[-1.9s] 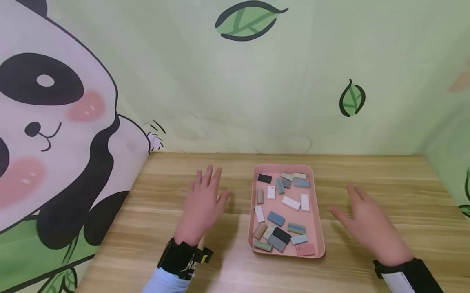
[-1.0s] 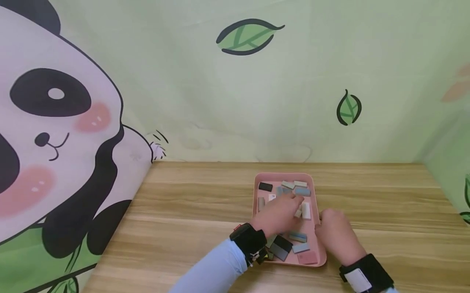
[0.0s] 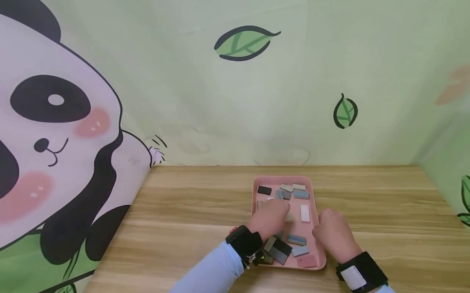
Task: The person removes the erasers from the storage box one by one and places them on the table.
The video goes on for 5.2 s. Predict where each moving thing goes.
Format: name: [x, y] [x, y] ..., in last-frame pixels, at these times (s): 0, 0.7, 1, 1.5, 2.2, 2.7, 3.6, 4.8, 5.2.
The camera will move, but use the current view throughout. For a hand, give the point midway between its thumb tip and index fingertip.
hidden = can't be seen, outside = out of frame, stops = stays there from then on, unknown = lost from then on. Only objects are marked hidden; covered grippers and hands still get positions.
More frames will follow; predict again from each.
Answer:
white eraser: [289, 217] [230, 172] [226, 182] [230, 192] [230, 195] stops
left hand: [278, 210] [228, 174] [224, 184] [227, 196] [228, 197] [234, 182] [288, 199] [298, 208] [290, 205]

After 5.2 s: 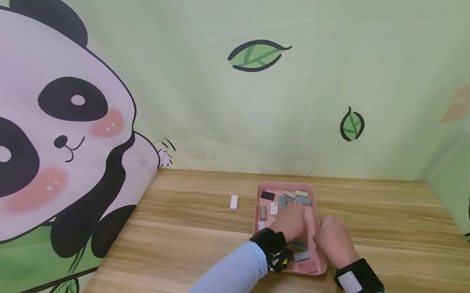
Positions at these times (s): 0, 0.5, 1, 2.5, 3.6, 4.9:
white eraser: hidden [295, 218] [259, 188] [222, 196] hidden [221, 200]
left hand: [294, 214] [286, 213] [256, 186] [221, 197] [245, 178] [294, 236]

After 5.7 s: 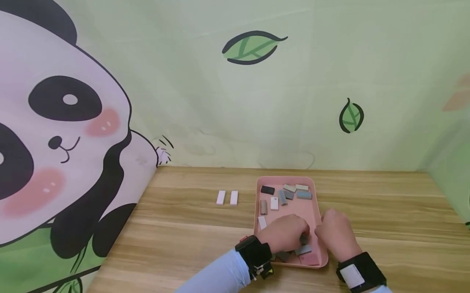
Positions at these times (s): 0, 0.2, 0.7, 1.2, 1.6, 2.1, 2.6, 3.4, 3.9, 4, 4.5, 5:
blue and green eraser: [304, 238] [301, 235] [276, 203] [231, 181] [213, 186] [209, 191] [210, 192] [210, 194] stops
left hand: [295, 233] [293, 231] [273, 202] [232, 177] [212, 183] [210, 188] [210, 191] [223, 174] [266, 185] [277, 194] [301, 233] [299, 242]

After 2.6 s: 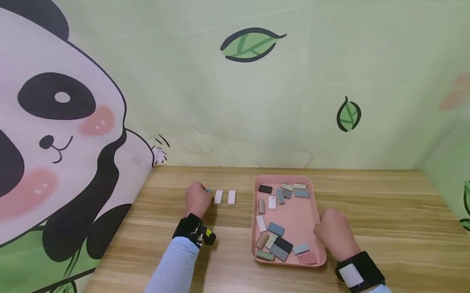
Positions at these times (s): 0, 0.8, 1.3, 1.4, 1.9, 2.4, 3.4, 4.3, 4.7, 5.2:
light blue eraser: [300, 248] [300, 248] [300, 248] [300, 248] [300, 248] [307, 246] [305, 244] [266, 194] [221, 178] [199, 185]
left hand: [208, 191] [221, 174] [264, 184] [275, 193] [300, 232] [298, 241] [298, 241] [262, 192] [221, 175] [200, 183]

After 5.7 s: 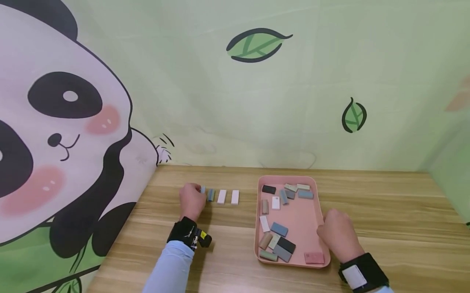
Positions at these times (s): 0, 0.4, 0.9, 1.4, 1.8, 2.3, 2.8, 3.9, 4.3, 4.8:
pink eraser: [314, 258] [314, 258] [314, 258] [314, 258] [314, 258] [314, 258] [314, 258] [317, 252] [313, 248] [278, 204]
left hand: [203, 188] [203, 189] [203, 188] [210, 174] [236, 173] [275, 194] [299, 226] [310, 250] [302, 246] [274, 203]

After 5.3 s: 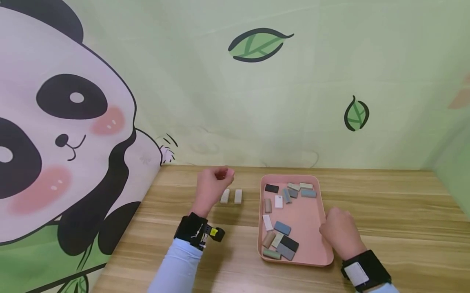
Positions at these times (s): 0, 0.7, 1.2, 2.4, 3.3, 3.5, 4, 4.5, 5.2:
pink eraser: [230, 174] [195, 186] [195, 191] hidden [196, 194] stops
left hand: [231, 170] [196, 181] [197, 185] [197, 180] [252, 173] [265, 178] [279, 192] [278, 197] [278, 199]

